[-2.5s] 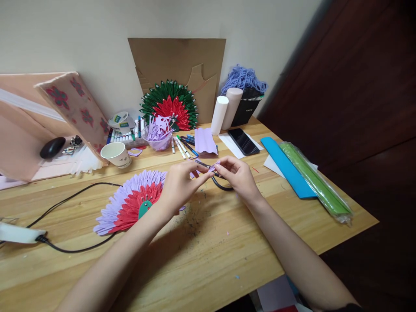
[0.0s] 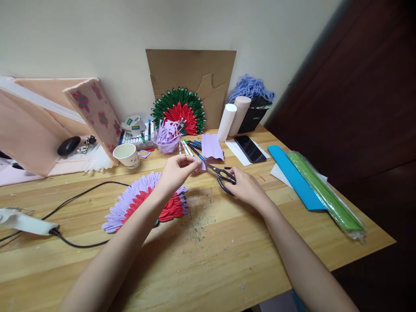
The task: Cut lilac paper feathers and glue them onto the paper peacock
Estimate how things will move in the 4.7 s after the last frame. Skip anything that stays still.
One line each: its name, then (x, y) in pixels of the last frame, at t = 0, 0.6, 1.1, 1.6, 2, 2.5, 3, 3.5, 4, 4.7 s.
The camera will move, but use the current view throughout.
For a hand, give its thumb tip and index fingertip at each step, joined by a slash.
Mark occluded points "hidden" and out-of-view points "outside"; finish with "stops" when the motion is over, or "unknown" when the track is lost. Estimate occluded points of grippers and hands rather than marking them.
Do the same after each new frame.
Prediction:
black scissors: (220, 174) (210, 188) stops
right hand: (225, 181)/(228, 178) (219, 182)/(200, 199) (217, 188)/(199, 201) (219, 187)/(199, 201) (218, 190)/(202, 202) (213, 192)/(206, 202) (211, 193)/(208, 200) (217, 191)/(206, 202) (217, 191)/(206, 202) (214, 193)/(206, 199)

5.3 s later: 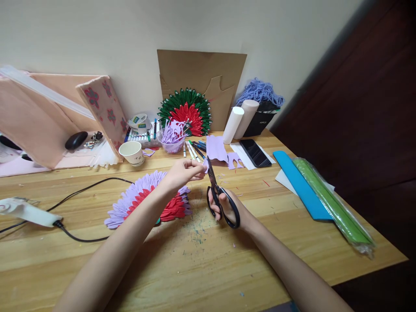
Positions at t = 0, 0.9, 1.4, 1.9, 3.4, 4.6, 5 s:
small lilac paper feather: (205, 165) (202, 162) (216, 183) (216, 183) (213, 179) (217, 176) (217, 179)
left hand: (212, 170)/(204, 171) (206, 165)/(202, 167) (216, 185)/(211, 190) (216, 184)/(214, 185) (216, 182)/(214, 178) (212, 170)/(213, 176) (215, 177)/(215, 185)
right hand: (220, 194)/(210, 202) (215, 191)/(225, 194) (223, 185)/(218, 181) (223, 186)/(217, 185) (220, 183)/(218, 179) (228, 182)/(226, 179) (230, 188)/(226, 182)

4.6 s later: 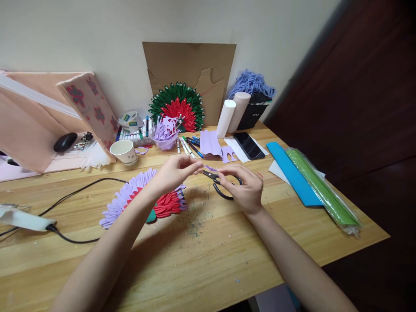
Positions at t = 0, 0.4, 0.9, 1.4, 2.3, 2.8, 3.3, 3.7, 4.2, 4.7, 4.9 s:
small lilac paper feather: (209, 170) (209, 173) (94, 228) outside outside outside outside outside (40, 232) (160, 133) (159, 135)
white hot glue gun: (21, 218) (21, 218) (21, 218) (10, 228) (32, 253) (30, 253) (36, 236) (8, 229) (11, 224) stops
left hand: (204, 165)/(205, 171) (207, 171)/(207, 179) (93, 227)/(100, 229) outside outside outside outside outside (34, 246)/(21, 241) (147, 146)/(147, 133) (148, 148)/(150, 137)
right hand: (220, 176)/(218, 173) (222, 182)/(217, 176) (182, 200)/(179, 196) (7, 243)/(20, 232) (29, 272)/(36, 268) (33, 269)/(39, 268) (31, 255)/(46, 251) (11, 237)/(19, 234) (92, 212)/(89, 204) (171, 144)/(172, 129) (170, 143)/(172, 133)

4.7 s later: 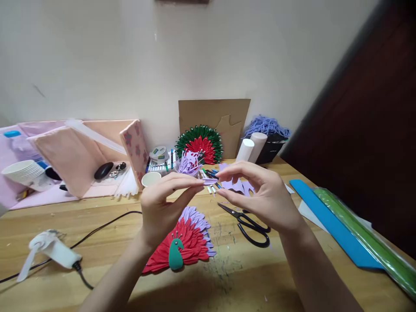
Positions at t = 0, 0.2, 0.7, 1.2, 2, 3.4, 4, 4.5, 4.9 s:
small lilac paper feather: (209, 181) (207, 182) (204, 185) (203, 185) (203, 186) (198, 190) stops
left hand: (196, 190)/(204, 184) (195, 191)/(202, 185) (195, 192)/(201, 187) (195, 192)/(201, 187) (196, 193)/(202, 188) (194, 186)/(192, 181) stops
right hand: (219, 191)/(218, 178) (217, 190)/(216, 180) (208, 189)/(207, 184) (209, 186)/(207, 185) (212, 187)/(207, 187) (207, 192)/(202, 191) (206, 191)/(203, 191) (210, 186)/(206, 188) (207, 188)/(203, 187)

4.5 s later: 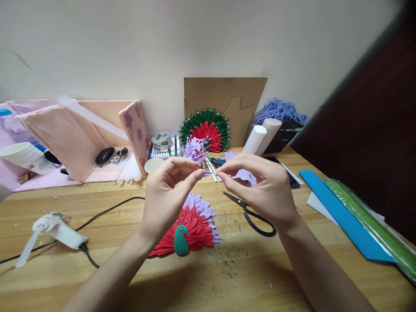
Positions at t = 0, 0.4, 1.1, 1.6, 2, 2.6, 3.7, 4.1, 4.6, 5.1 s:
left hand: (205, 173)/(199, 167) (204, 172)/(199, 167) (204, 172)/(199, 168) (200, 170)/(196, 167) (198, 169)/(194, 166) (199, 170)/(195, 165) (204, 178)/(210, 171) (205, 174)/(204, 166) (198, 164)/(201, 167) (204, 177)/(204, 188)
right hand: (223, 174)/(218, 175) (220, 176)/(216, 174) (224, 170)/(222, 175) (242, 147)/(244, 162) (228, 166)/(233, 168) (228, 163)/(228, 165) (210, 171)/(210, 180) (215, 167)/(213, 172) (216, 170)/(215, 172) (216, 178)/(211, 178)

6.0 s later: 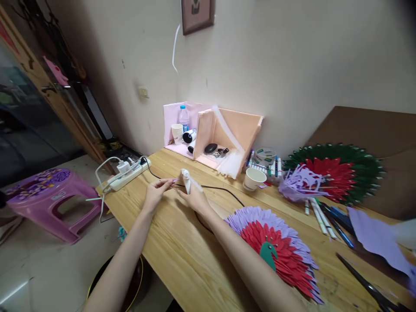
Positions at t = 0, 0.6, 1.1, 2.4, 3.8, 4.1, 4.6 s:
small lilac paper feather: (174, 182) (176, 185) (176, 187) (184, 189) (358, 275) (342, 273) (337, 273)
white hot glue gun: (207, 188) (193, 191) (194, 192) (195, 176) (211, 178) stops
left hand: (174, 181)/(175, 180) (176, 186)/(175, 185) (177, 186)/(176, 186) (183, 190)/(182, 188) (323, 266)/(310, 259) (320, 263)/(309, 259) (317, 262)/(310, 261)

